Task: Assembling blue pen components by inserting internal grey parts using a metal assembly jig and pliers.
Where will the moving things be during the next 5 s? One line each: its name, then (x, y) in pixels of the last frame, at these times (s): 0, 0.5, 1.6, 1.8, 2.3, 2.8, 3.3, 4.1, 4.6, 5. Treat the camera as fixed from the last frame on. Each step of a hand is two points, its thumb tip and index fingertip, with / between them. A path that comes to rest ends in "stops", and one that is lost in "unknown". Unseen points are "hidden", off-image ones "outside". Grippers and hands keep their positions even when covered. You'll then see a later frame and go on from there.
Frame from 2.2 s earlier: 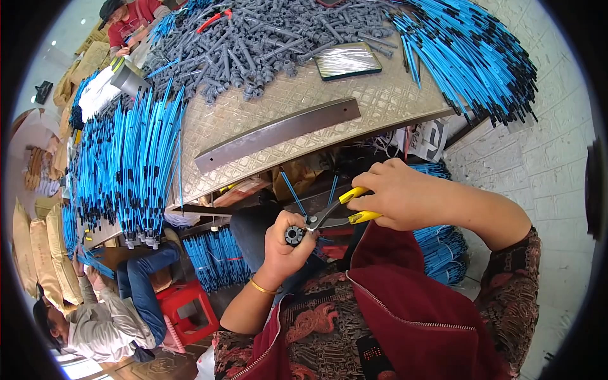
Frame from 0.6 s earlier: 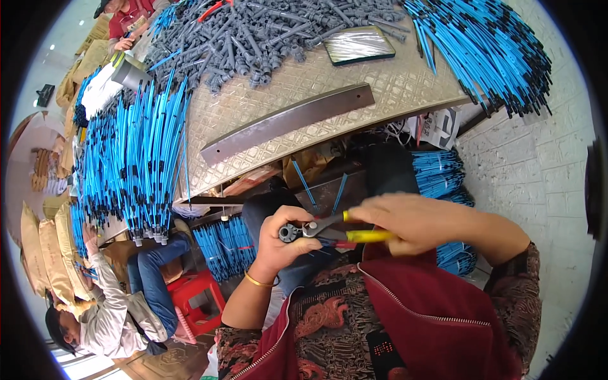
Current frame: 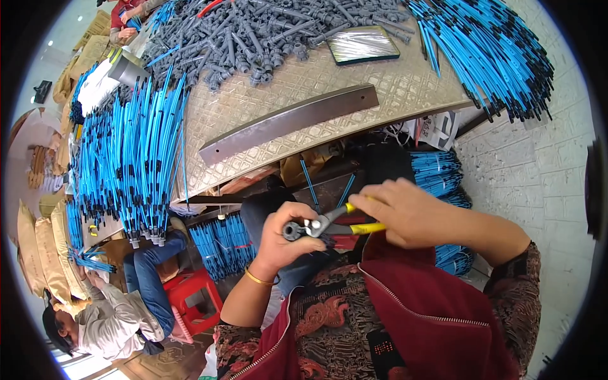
yellow-handled pliers: (348, 219) (346, 235) (358, 239) (359, 239) (351, 233) (316, 212) (303, 206) (279, 232) (333, 219) (335, 228)
bundle of blue ribs with black tips: (304, 234) (303, 236) (310, 244) (310, 245) (307, 242) (294, 239) (293, 245) (282, 237) (292, 237) (295, 238)
left hand: (327, 252)/(311, 222) (322, 255)/(309, 227) (331, 258)/(324, 232) (330, 257)/(327, 235) (325, 249)/(322, 233) (254, 234)/(272, 188) (289, 252)/(276, 203) (307, 239)/(296, 226) (302, 235)/(292, 227) (308, 235)/(299, 227)
right hand: (381, 247)/(368, 241) (375, 247)/(351, 229) (376, 242)/(377, 251) (377, 242)/(382, 250) (367, 247)/(373, 249) (333, 235)/(337, 222) (308, 228)/(309, 220) (300, 245)/(297, 225) (351, 240)/(338, 220) (359, 249)/(343, 235)

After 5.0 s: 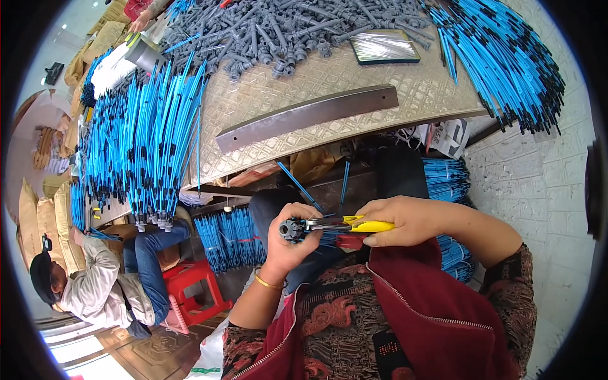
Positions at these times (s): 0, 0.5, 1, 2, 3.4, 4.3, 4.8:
yellow-handled pliers: (348, 224) (345, 223) (344, 228) (357, 237) (356, 230) (364, 237) (368, 225)
bundle of blue ribs with black tips: (307, 232) (308, 232) (306, 230) (314, 224) (317, 221) (319, 226) (317, 227)
left hand: (320, 230)/(312, 222) (318, 239)/(310, 228) (319, 243)/(309, 229) (322, 241)/(322, 213) (328, 238)/(325, 211) (330, 246)/(330, 213) (334, 246)/(333, 219)
right hand: (371, 246)/(355, 232) (364, 240)/(357, 232) (360, 246)/(356, 236) (373, 243)/(363, 256) (378, 247)/(363, 235) (378, 245)/(376, 255) (385, 233)/(385, 240)

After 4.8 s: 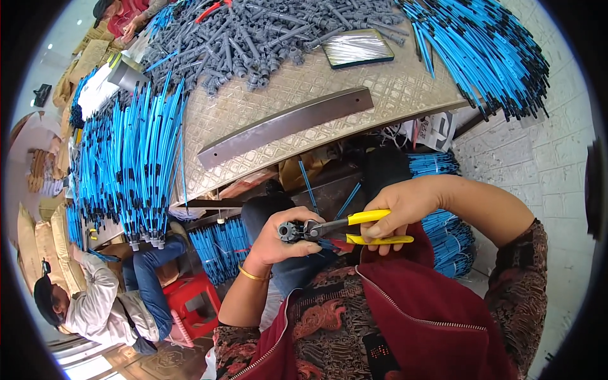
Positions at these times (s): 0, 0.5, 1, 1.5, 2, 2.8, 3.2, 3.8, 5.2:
yellow-handled pliers: (351, 229) (347, 221) (350, 232) (347, 234) (348, 238) (339, 231) (338, 229) (337, 220) (427, 84)
bundle of blue ribs with black tips: (302, 235) (306, 238) (303, 240) (303, 242) (304, 245) (302, 242) (306, 241) (306, 232) (283, 246)
right hand: (369, 236)/(371, 243) (364, 231)/(368, 237) (368, 246)/(369, 242) (368, 246)/(365, 245) (364, 253)/(362, 248) (362, 249)/(368, 230) (365, 247)/(373, 227) (360, 241)/(371, 219) (327, 237)/(307, 207)

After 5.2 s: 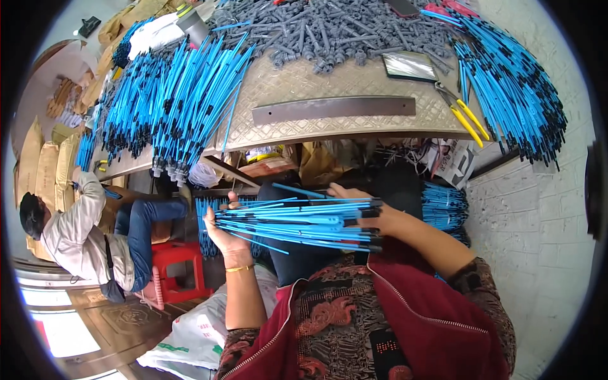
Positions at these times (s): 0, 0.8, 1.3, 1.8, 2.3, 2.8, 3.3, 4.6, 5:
bundle of blue ribs with black tips: (299, 223) (311, 256) (301, 244) (316, 245) (321, 234) (328, 229) (330, 236) (317, 250) (317, 251)
grey plastic tube with notched hub: hidden hidden hidden hidden hidden hidden (314, 103) (318, 240) (317, 243)
left hand: (209, 208)/(223, 207) (292, 237)/(305, 243) (292, 227)/(302, 238) (315, 225)/(322, 240) (311, 214)/(317, 221) (305, 52)/(312, 49) (301, 104)/(312, 94) (310, 243)/(320, 233) (308, 249)/(319, 233)
right hand: (342, 226)/(331, 192) (333, 269)/(316, 241) (338, 244)/(308, 207) (327, 259)/(315, 250) (328, 241)/(318, 236) (338, 233)/(327, 229) (340, 242)/(331, 238) (327, 254)/(322, 245) (326, 254)/(326, 248)

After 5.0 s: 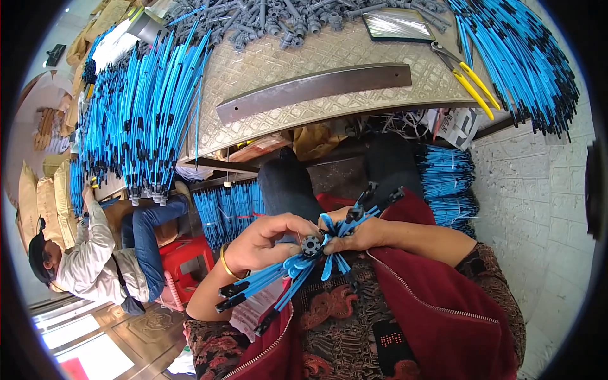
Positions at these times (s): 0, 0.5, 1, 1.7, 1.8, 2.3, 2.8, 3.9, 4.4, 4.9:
bundle of blue ribs with black tips: (313, 253) (316, 254) (320, 254) (324, 252) (324, 253) (333, 276) (303, 183) (294, 232) (298, 233) (301, 225)
grey plastic tube with notched hub: (312, 246) (313, 243) (315, 244) (319, 244) (319, 244) (333, 274) (302, 190) (293, 223) (297, 227) (295, 221)
left hand: (302, 254)/(312, 235) (315, 264)/(317, 235) (317, 254)/(314, 232) (318, 259)/(317, 234) (317, 260)/(317, 235) (320, 278)/(318, 250) (248, 247)/(225, 219) (298, 232)/(297, 209) (310, 224)/(301, 214) (307, 223)/(301, 210)
right hand: (324, 254)/(325, 244) (323, 252)/(326, 240) (327, 254)/(328, 240) (329, 246)/(322, 238) (329, 247)/(322, 238) (343, 274)/(317, 260) (306, 210)/(302, 192) (311, 225)/(309, 219) (311, 227)/(311, 218) (315, 222)/(309, 211)

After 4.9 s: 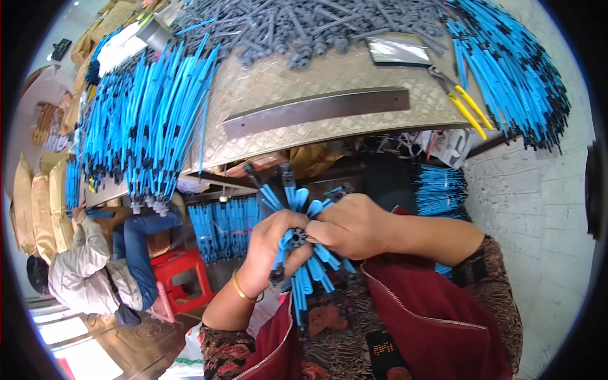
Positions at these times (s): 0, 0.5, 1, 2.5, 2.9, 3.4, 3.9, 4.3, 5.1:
yellow-handled pliers: (459, 98) (459, 98) (458, 120) (394, 239) (395, 245) (334, 227) (338, 227) (349, 245) (340, 244)
bundle of blue ribs with black tips: (302, 241) (284, 233) (281, 242) (314, 211) (320, 209) (278, 228) (283, 234) (292, 237) (291, 245)
grey plastic tube with notched hub: (296, 237) (280, 231) (278, 239) hidden hidden (274, 226) (278, 231) (288, 234) (288, 242)
left hand: (307, 239)/(302, 227) (304, 232)/(295, 224) (309, 249)/(303, 223) (324, 246)/(318, 218) (325, 246)/(322, 218) (303, 252)/(300, 217) (304, 256)/(304, 221) (311, 264)/(315, 223) (307, 272)/(312, 230)
right hand: (315, 239)/(310, 228) (424, 135)/(427, 127) (452, 144)/(452, 141) (364, 232)/(364, 230) (391, 238)/(368, 211) (366, 228)/(337, 213) (372, 257)/(343, 229) (370, 248)/(362, 260) (357, 247)/(366, 255)

